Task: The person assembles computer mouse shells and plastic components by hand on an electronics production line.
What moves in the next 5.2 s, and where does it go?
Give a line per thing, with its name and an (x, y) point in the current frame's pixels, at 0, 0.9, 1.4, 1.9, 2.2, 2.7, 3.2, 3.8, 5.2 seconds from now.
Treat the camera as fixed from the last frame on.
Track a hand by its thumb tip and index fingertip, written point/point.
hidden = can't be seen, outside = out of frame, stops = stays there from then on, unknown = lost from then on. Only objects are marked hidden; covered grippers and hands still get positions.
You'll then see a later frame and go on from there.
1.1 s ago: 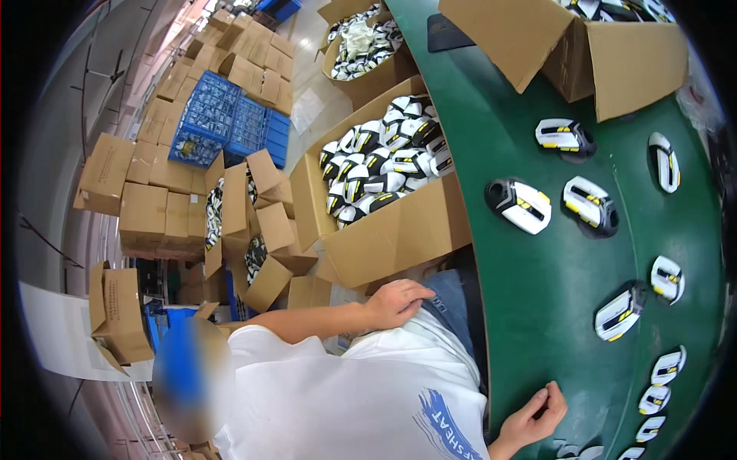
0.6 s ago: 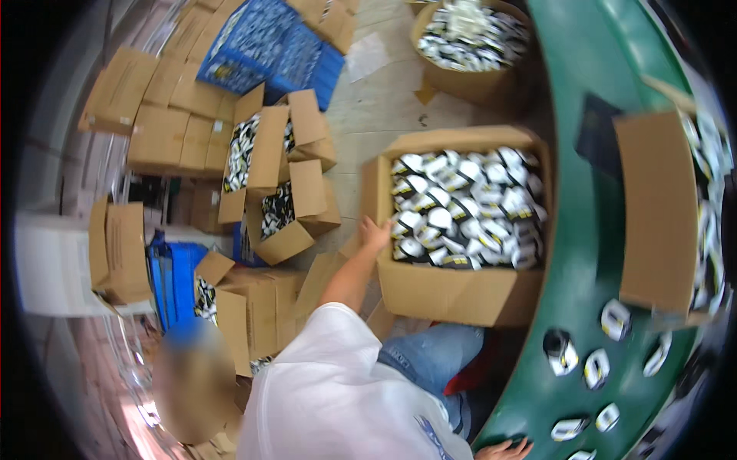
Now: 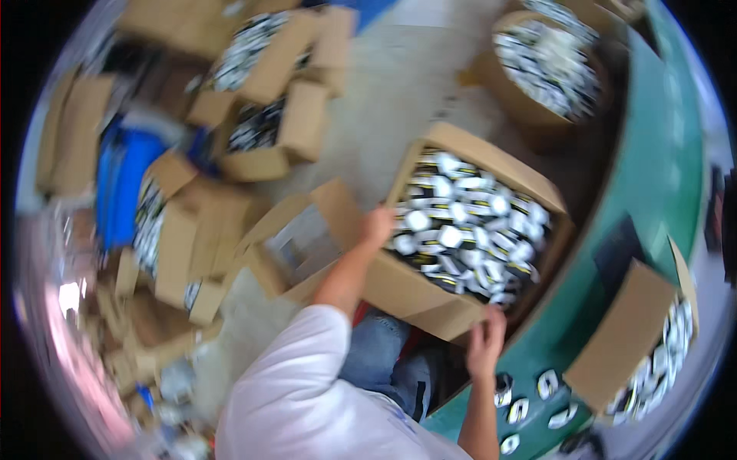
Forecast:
cardboard box full of mouse shells: (463, 233) (427, 247) (329, 341) outside outside (173, 458) (137, 412) (126, 349) hidden
left hand: (395, 216)/(393, 218) (358, 260)/(357, 262) (259, 370)/(253, 350) outside outside outside (180, 443)/(181, 440) (141, 374)/(152, 378) (243, 340)/(253, 324)
right hand: (476, 326)/(488, 311) (536, 248)/(542, 241) (559, 321)/(566, 292) outside (157, 418)/(151, 407) (138, 406)/(136, 397) (116, 366)/(114, 357) (102, 296)/(101, 294) (206, 426)/(213, 426)

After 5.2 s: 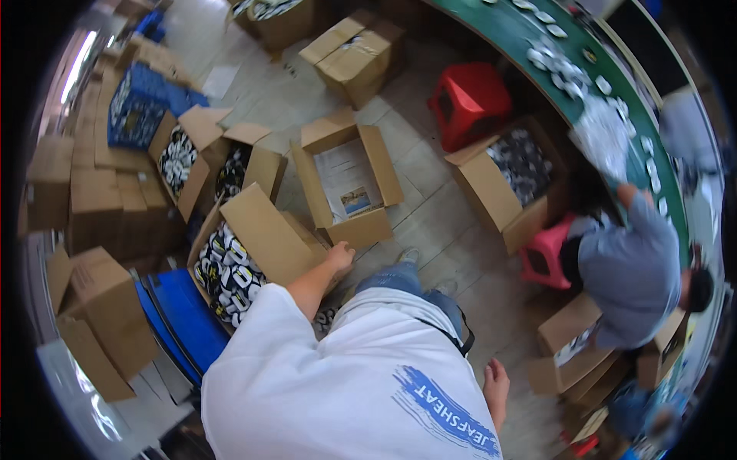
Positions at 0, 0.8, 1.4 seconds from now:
empty cardboard box lined with newspaper: (346, 181) (357, 126) outside
left hand: (353, 250)/(346, 241) (382, 201)/(377, 200) (314, 76)/(313, 77)
right hand: (487, 368)/(491, 360) (533, 250)/(526, 251) (497, 189)/(494, 192)

